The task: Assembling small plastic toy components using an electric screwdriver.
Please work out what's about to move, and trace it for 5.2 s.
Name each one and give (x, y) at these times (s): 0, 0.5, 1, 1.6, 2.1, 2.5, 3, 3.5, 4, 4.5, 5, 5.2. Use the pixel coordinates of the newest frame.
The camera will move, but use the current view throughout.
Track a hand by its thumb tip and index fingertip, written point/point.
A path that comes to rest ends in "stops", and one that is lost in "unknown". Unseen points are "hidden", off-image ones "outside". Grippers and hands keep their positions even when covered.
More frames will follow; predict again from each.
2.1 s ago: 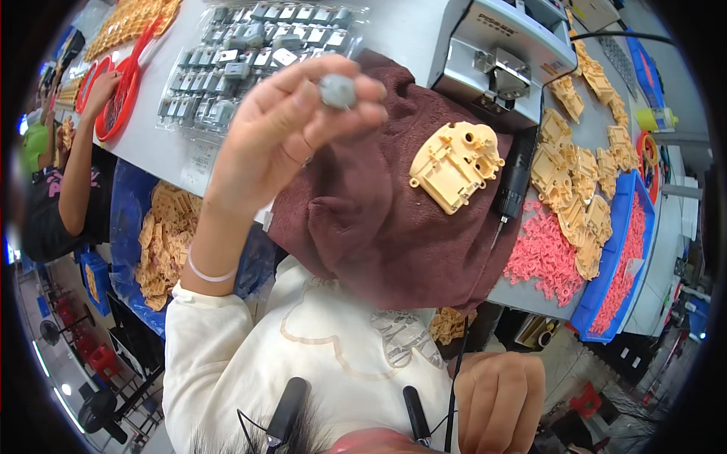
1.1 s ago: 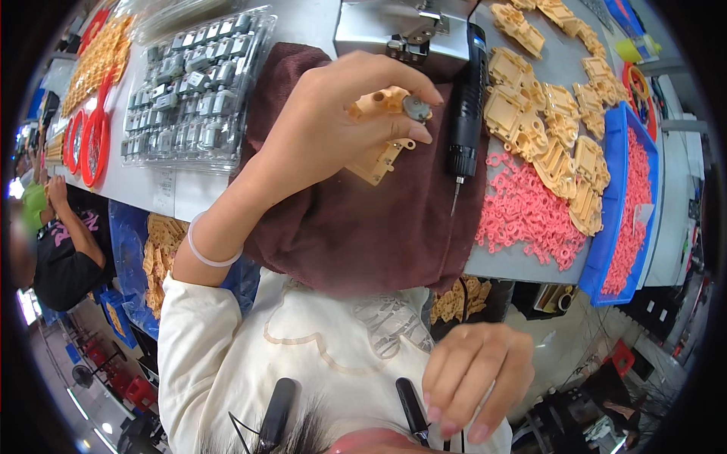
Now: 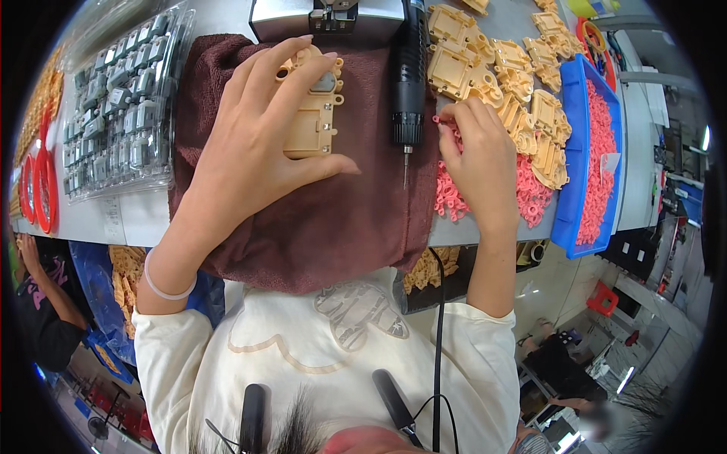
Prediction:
small gray motor: (324, 83) (333, 85) (344, 89) hidden hidden hidden hidden (348, 93) hidden hidden hidden hidden
beige plastic toy housing: (309, 108) (319, 115) (334, 121) (337, 127) (339, 132) (336, 132) (333, 132) (337, 123) (345, 150) (353, 164) hidden hidden
pink plastic bracket: (444, 120) (450, 116) (477, 105) (335, 104) (340, 95) (337, 98) (343, 99) (348, 93) stops
black electric screwdriver: (409, 77) (409, 77) (409, 77) (409, 77) (409, 77) (409, 77) (409, 77) (409, 77) (521, 31) outside outside outside
left hand: (332, 157)/(334, 59) (315, 170)/(330, 55) (325, 168)/(330, 61) unknown
right hand: (447, 130)/(448, 119) (454, 127)/(453, 113) (464, 111)/(468, 98) (347, 117)/(334, 92) (349, 102)/(341, 76) (339, 110)/(346, 81) (345, 112)/(353, 88) (415, 119)/(450, 81) (542, 126)/(526, 59) unknown

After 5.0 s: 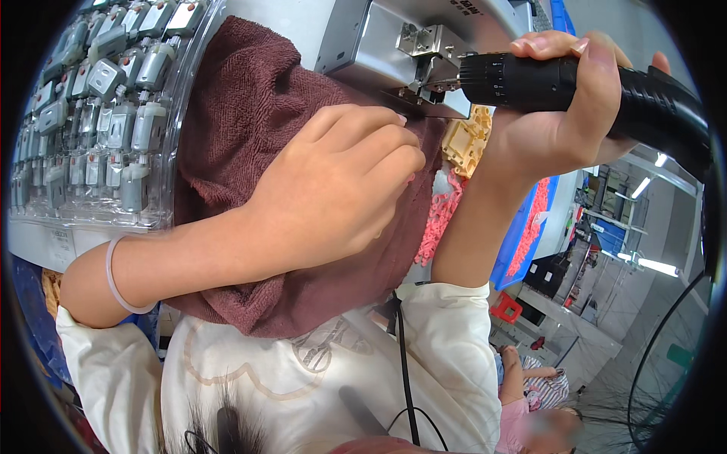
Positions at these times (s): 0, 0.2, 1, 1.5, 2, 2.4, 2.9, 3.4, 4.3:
black electric screwdriver: (574, 86) (574, 81) (552, 214) (519, 213) (490, 228) (446, 210) (524, 189) (559, 94) (586, 134)
left hand: (390, 181)/(413, 164) (391, 181)/(415, 164) (394, 175)/(410, 157) (392, 174)/(409, 158) (385, 172)/(402, 158) (382, 169)/(395, 152) (389, 173)/(408, 154) (391, 178)/(414, 160) (397, 181)/(416, 151)
right hand: (594, 48)/(647, 56) (598, 39)/(649, 38) (620, 195)/(612, 167) (588, 184)/(584, 155) (582, 212)/(564, 184) (566, 207)/(531, 181) (601, 179)/(583, 153) (623, 101)/(603, 81) (661, 170)/(645, 141)

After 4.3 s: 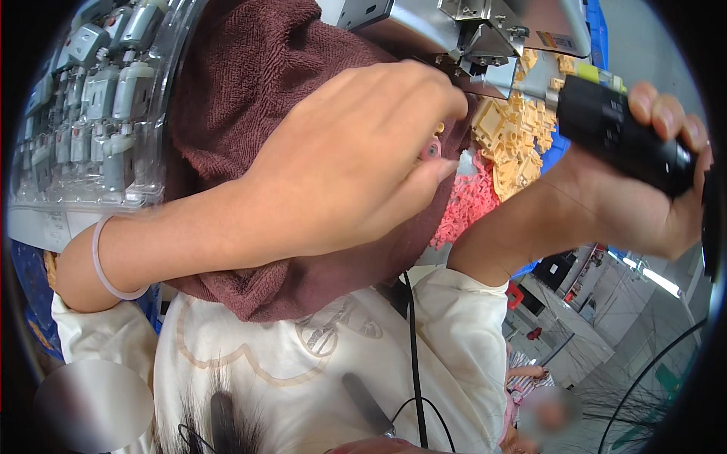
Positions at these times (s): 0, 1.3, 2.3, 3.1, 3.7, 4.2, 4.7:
small gray motor: (432, 150) hidden hidden (385, 108) (420, 124) (449, 138) (444, 141)
beige plastic toy housing: (437, 132) (380, 160) (408, 173) (364, 143) (392, 156) (419, 167) (412, 178)
pink plastic bracket: (431, 151) (419, 130) (443, 141) (384, 109) (415, 115) (445, 137) (443, 142)
black electric screwdriver: (642, 145) (617, 88) (616, 75) outside outside (613, 191) (594, 170)
left hand: (424, 158)/(450, 128) (369, 172)/(448, 100) (387, 200)/(467, 118) (378, 108)/(394, 89) (400, 112)/(418, 87) (438, 145)/(449, 119) (436, 148)/(449, 121)

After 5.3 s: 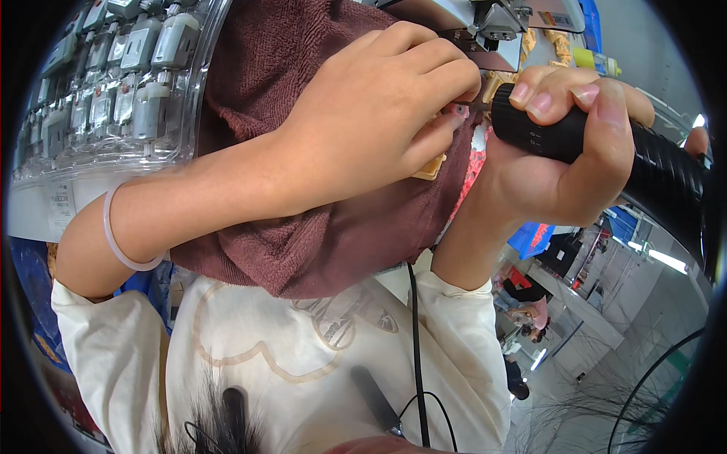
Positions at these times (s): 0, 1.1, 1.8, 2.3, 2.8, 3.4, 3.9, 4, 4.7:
black electric screwdriver: (602, 142) (639, 267) (604, 171) (495, 97) (479, 115) stops
small gray motor: hidden hidden hidden hidden hidden hidden (457, 97) (455, 107) (438, 111)
beige plastic toy housing: (568, 131) (568, 131) (568, 131) (568, 131) (527, 90) (511, 108) (407, 149) (407, 149) (408, 139)
left hand: (444, 119)/(467, 79) (430, 160)/(460, 105) unknown
right hand: (618, 114)/(589, 79) (642, 247)/(673, 204) (594, 154)/(601, 129) (455, 116)/(499, 78) (509, 86)/(535, 89) (526, 136)/(539, 112) (476, 151)/(478, 137) (497, 155)/(505, 144) (509, 162)/(513, 150)

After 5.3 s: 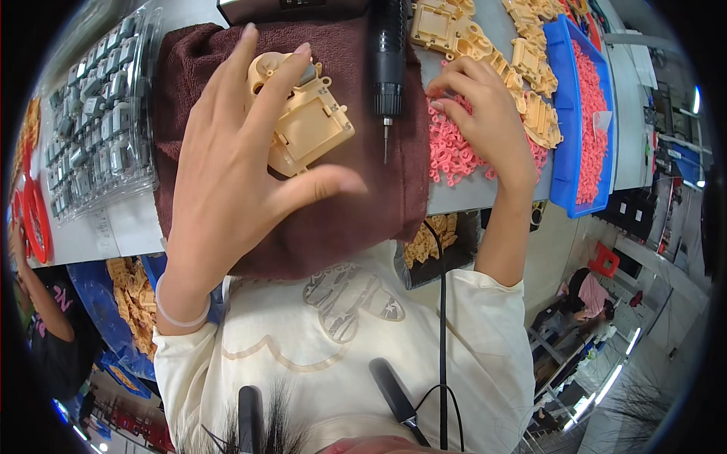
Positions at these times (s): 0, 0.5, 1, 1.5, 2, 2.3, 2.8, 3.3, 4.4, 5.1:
black electric screwdriver: (389, 51) (389, 51) (389, 51) (389, 51) (389, 51) (389, 51) (389, 51) (389, 46) outside outside
small gray motor: (304, 73) (303, 79) (301, 86) (304, 71) (308, 58) (314, 57) (301, 58) (296, 62) (312, 79) hidden
beige plastic toy housing: (299, 113) (295, 109) (294, 122) (291, 95) (300, 97) (304, 99) (294, 98) (286, 89) (315, 109) (316, 75)
pink plastic bracket: hidden (457, 78) (448, 71) (286, 57) (308, 53) (314, 57) (315, 58) (294, 64) (312, 79) hidden
left hand: (318, 150)/(310, 53) (287, 157)/(321, 50) (286, 163)/(306, 38) (283, 134)/(294, 15) (287, 138)/(299, 19) (287, 136)/(301, 17) (293, 132)/(281, 21) (298, 118)/(299, 18) (305, 97)/(305, 67) (319, 99)/(314, 75)
right hand: (439, 103)/(439, 92) (453, 79)/(445, 66) (446, 66)/(440, 56) (306, 51)/(299, 37) (321, 65)/(308, 38) (323, 76)/(313, 43) (325, 77)/(316, 48) (369, 56)/(421, 16) unknown

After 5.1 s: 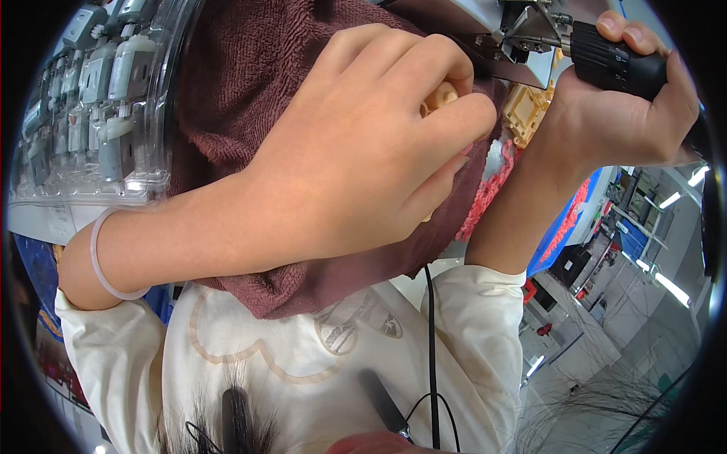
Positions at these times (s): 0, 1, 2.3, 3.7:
black electric screwdriver: (642, 74) (626, 194) (614, 190) (615, 213)

